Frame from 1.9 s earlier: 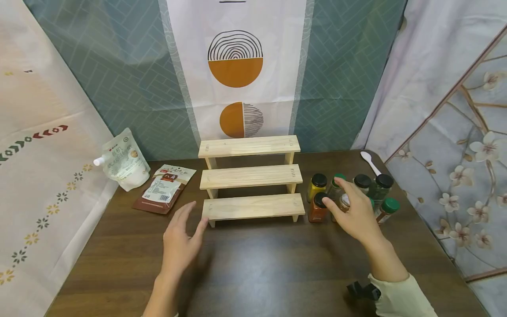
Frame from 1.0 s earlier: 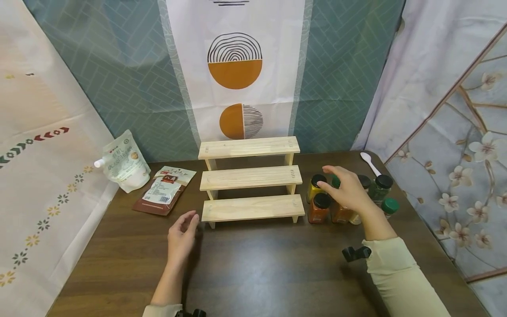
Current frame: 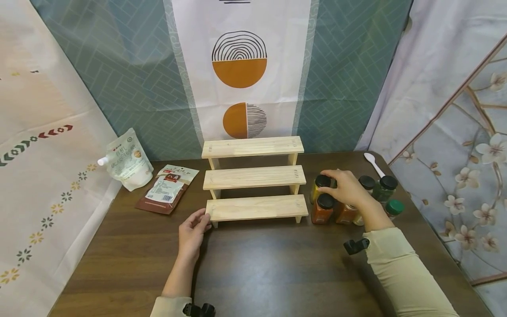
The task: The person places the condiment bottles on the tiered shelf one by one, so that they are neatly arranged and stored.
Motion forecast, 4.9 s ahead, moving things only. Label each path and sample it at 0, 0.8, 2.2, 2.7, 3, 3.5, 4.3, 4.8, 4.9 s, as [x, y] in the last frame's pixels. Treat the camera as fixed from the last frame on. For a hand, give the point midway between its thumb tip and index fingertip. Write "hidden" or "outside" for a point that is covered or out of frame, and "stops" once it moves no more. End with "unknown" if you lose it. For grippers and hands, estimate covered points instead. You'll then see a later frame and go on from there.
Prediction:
black-lidded jar of yellow spice: [319, 187] [321, 176] [310, 148] [292, 144] [281, 141] [264, 137] [242, 134] [231, 134] [229, 134]
right hand: [317, 181] [320, 167] [307, 134] [288, 130] [278, 127] [258, 124] [235, 120] [222, 121] [220, 122]

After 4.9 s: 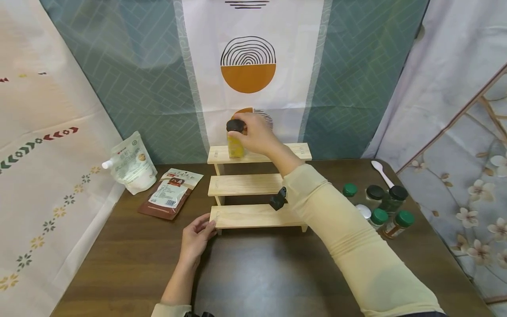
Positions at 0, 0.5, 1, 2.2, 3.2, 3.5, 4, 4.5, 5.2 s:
small green-capped spice shaker: [348, 193] [348, 193] [348, 193] [348, 193] [348, 193] [348, 193] [349, 195] [348, 194] [341, 176]
right hand: [227, 127] [223, 125] [238, 133] [284, 154] [325, 166] [337, 173] [344, 188] [344, 188] [340, 167]

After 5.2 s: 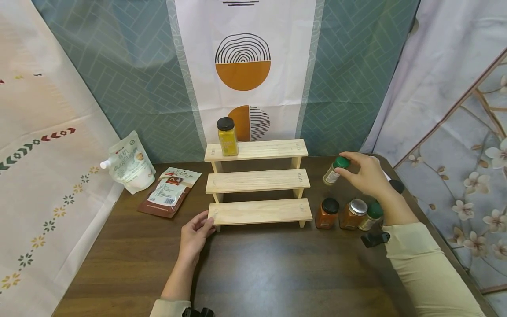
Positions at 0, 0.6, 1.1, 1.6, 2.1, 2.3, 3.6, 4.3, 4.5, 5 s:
small green-capped spice shaker: [336, 171] [330, 156] [321, 146] [304, 138] [286, 135] [277, 135] [258, 135] stops
right hand: [336, 163] [330, 147] [321, 135] [303, 128] [283, 123] [274, 123] [257, 123] [279, 141] [284, 144] [298, 149]

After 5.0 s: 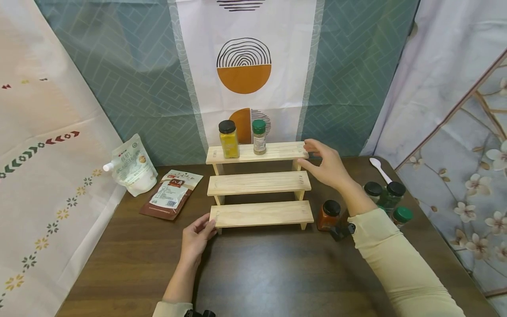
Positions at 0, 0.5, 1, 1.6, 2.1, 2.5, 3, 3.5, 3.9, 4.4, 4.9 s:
black-lidded jar of beige spice: [371, 192] [371, 192] [371, 192] [371, 192] [371, 192] [369, 193] [368, 193] [361, 188] [356, 177] [347, 161] [335, 146]
right hand: [299, 151] [318, 157] [338, 160] [363, 172] [370, 180] [366, 189] [366, 188] [362, 180] [355, 168] [346, 150] [334, 135]

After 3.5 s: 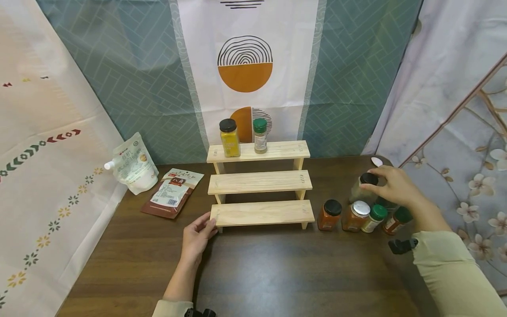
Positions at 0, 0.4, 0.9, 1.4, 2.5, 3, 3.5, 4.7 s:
black-lidded jar of beige spice: [363, 188] [357, 176] [348, 160] [337, 145] [297, 134] [290, 134] stops
right hand: [363, 180] [357, 167] [348, 150] [335, 134] [293, 120] [284, 121] [298, 124] [351, 153]

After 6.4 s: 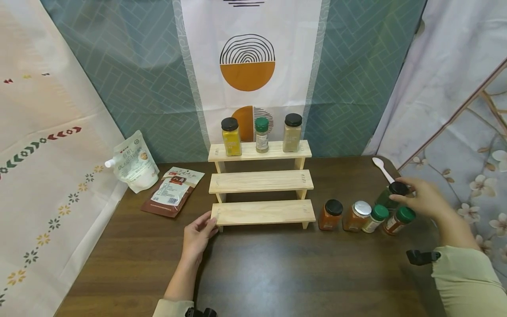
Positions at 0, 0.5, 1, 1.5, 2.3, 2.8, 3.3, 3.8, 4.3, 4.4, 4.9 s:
black-lidded jar of green herbs: [392, 195] [389, 188] [378, 179] [358, 178] [324, 172] [304, 169] [281, 168] [261, 168] [244, 168] [241, 169] [231, 169]
right hand: [391, 188] [391, 179] [379, 168] [356, 168] [321, 162] [301, 158] [276, 158] [254, 158] [237, 158] [233, 159] [223, 160]

